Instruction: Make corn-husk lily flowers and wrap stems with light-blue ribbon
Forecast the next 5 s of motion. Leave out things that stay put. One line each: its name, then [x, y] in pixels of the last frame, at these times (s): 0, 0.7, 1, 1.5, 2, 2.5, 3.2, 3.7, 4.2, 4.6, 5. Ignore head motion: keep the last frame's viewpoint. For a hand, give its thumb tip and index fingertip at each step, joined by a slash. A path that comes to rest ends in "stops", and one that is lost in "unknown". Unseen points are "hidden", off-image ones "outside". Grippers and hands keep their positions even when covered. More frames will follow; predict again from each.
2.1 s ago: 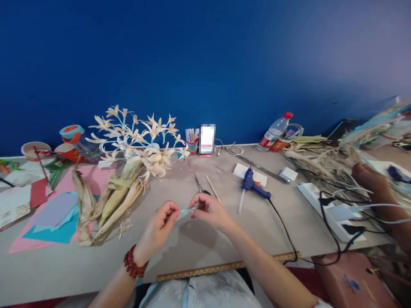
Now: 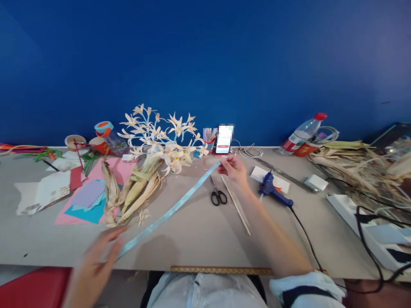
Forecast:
light-blue ribbon: [168, 214] [186, 206] [188, 194] [171, 193] [175, 193] [176, 212] stops
black-handled scissors: [216, 192] [216, 192] [216, 192] [215, 205] [192, 202] [179, 203] stops
broad pale corn husk: [148, 192] [148, 192] [148, 192] [148, 192] [148, 192] [151, 187] [187, 200] [206, 217] [200, 224] [164, 225] [151, 210]
left hand: [122, 243]/[126, 230] [187, 241]/[189, 225] [189, 225]/[187, 203] [168, 207]/[173, 197] [174, 212]/[175, 201] [149, 206]/[150, 199] [176, 221]/[178, 223] [205, 223]/[207, 218] [145, 198]/[144, 195] [140, 196]/[140, 199] [150, 218]/[147, 219]
right hand: [221, 158]/[225, 162] [210, 174]/[211, 163] [218, 203]/[218, 196] [213, 216]/[216, 207] [197, 212]/[196, 206] [190, 219]/[191, 219] [195, 238]/[194, 234] [209, 226]/[211, 231] [197, 236]/[201, 239] [161, 231]/[167, 231] [161, 225]/[164, 225]

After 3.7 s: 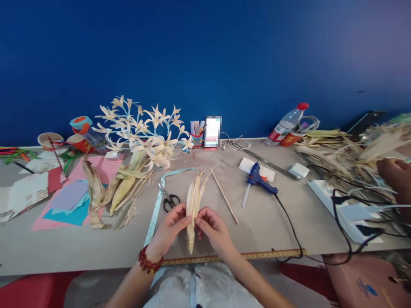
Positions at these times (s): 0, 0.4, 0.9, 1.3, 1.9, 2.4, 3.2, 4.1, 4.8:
broad pale corn husk: [193, 210] [187, 217] [151, 221] [138, 207] stops
narrow corn-husk petal strip: hidden hidden hidden hidden [192, 205] [193, 207] [198, 214] [200, 215] [237, 197]
left hand: [193, 215]/[195, 210] [131, 196]/[131, 193] [127, 194]/[126, 196] [136, 215]/[133, 216] [191, 210]/[189, 215] [192, 210]/[190, 216] [198, 216]/[195, 222] [198, 220]/[197, 225] [124, 198]/[123, 201]
right hand: [196, 218]/[199, 222] [184, 229]/[189, 232] [149, 227]/[155, 227] [148, 222]/[151, 221] [194, 204]/[195, 210] [199, 206]/[200, 213] [199, 218]/[203, 219] [200, 219]/[202, 222] [235, 201]/[238, 205]

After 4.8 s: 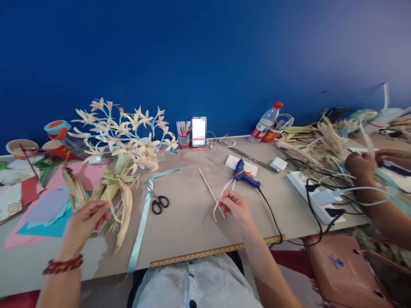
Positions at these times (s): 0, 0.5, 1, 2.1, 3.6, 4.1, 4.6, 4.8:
wooden stick: [211, 191] [211, 191] [207, 187] [176, 192] [178, 191] [181, 194] [188, 188] [175, 195]
narrow corn-husk petal strip: [222, 193] [202, 198] [195, 188] [196, 191] [193, 192] [184, 204] [190, 199] [189, 200]
left hand: [109, 204]/[109, 207] [191, 217]/[192, 219] [184, 205]/[185, 211] [182, 201]/[183, 207] [179, 203]/[180, 209] stops
right hand: [221, 197]/[224, 201] [196, 207]/[200, 210] [218, 197]/[217, 198] [184, 199]/[186, 205] [186, 201]/[189, 209] [188, 200]/[192, 209] [196, 195]/[196, 205] [182, 207]/[185, 212]

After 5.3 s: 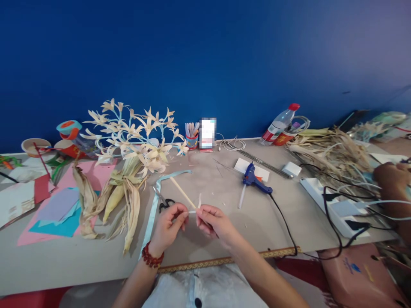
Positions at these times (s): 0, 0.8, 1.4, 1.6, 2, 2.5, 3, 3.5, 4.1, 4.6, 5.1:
wooden stick: [189, 200] [188, 199] [184, 204] [187, 203] [225, 190] [189, 200] [186, 201] [195, 204] [230, 189] [215, 189] [209, 197]
narrow corn-husk petal strip: [196, 210] [198, 201] [194, 215] [194, 216] [203, 207] [199, 208] [201, 205] [195, 216] [207, 207] [186, 203] [193, 207]
left hand: [186, 212]/[186, 218] [190, 211]/[192, 216] [189, 215]/[193, 217] [187, 216]/[190, 220] [184, 214]/[187, 217] [189, 214]/[191, 216] [191, 215]/[192, 220] [188, 217]/[189, 223] [183, 216]/[184, 223] [177, 217]/[179, 220] [183, 228]/[186, 220]
right hand: [197, 209]/[199, 223] [197, 210]/[199, 223] [194, 212]/[199, 228] [198, 211]/[203, 229] [225, 195]/[226, 214] [197, 207]/[199, 224] [193, 213]/[197, 227] [202, 211]/[206, 231] [235, 194]/[243, 219] [218, 198]/[221, 184] [189, 224]/[190, 230]

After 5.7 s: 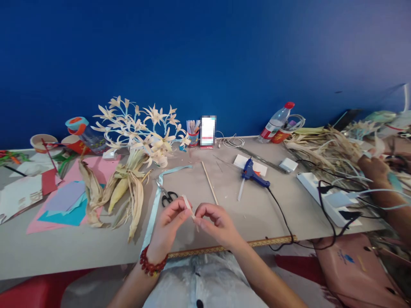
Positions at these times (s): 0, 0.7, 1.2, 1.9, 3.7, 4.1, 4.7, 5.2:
black-handled scissors: [167, 196] [166, 197] [187, 199] [202, 208] [187, 196] stops
narrow corn-husk petal strip: [189, 208] [153, 193] [171, 189] [178, 182] [157, 183] [155, 182] [153, 180] [155, 197]
corn-husk lily bouquet: [141, 131] [141, 131] [141, 131] [141, 131] [145, 134] [147, 135] [151, 136] [151, 135]
left hand: [189, 209]/[189, 213] [153, 195]/[153, 195] [169, 185]/[168, 188] [176, 177]/[174, 179] [152, 182]/[151, 183] [152, 181]/[150, 182] [149, 179]/[147, 180] [148, 194]/[147, 194]
right hand: [196, 218]/[201, 226] [176, 204]/[176, 201] [195, 208]/[195, 204] [202, 221]/[204, 218] [158, 163]/[161, 155] [163, 167]/[166, 157] [164, 169]/[165, 160] [178, 180]/[178, 170]

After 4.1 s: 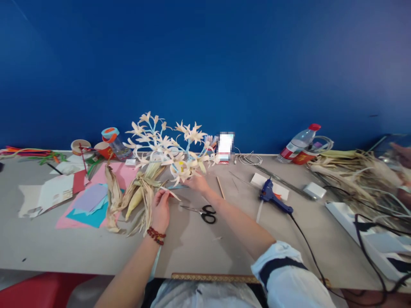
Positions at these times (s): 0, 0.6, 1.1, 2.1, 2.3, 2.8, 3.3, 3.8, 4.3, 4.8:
black-handled scissors: [201, 211] [201, 211] [201, 211] [201, 211] [201, 211] [201, 211] [208, 221] [231, 244] [225, 234] [224, 231]
narrow corn-husk petal strip: [171, 193] [170, 191] [171, 209] [174, 188] [174, 188] [160, 199] [199, 213] [207, 203] stops
left hand: [169, 192]/[167, 192] [167, 190]/[165, 191] [166, 205]/[164, 205] [172, 183]/[168, 187] [172, 183]/[169, 186] [158, 198]/[157, 198] [194, 209]/[192, 210] [203, 199]/[199, 201] [208, 199]/[204, 204] [206, 200]/[204, 204]
right hand: [180, 179]/[182, 169] [180, 181]/[181, 172] [192, 193]/[194, 183] [180, 178]/[182, 171] [180, 178]/[183, 171] [196, 189]/[196, 184] [215, 226]/[217, 223] [240, 257]/[235, 255] [223, 242]/[228, 244] [222, 237]/[229, 242]

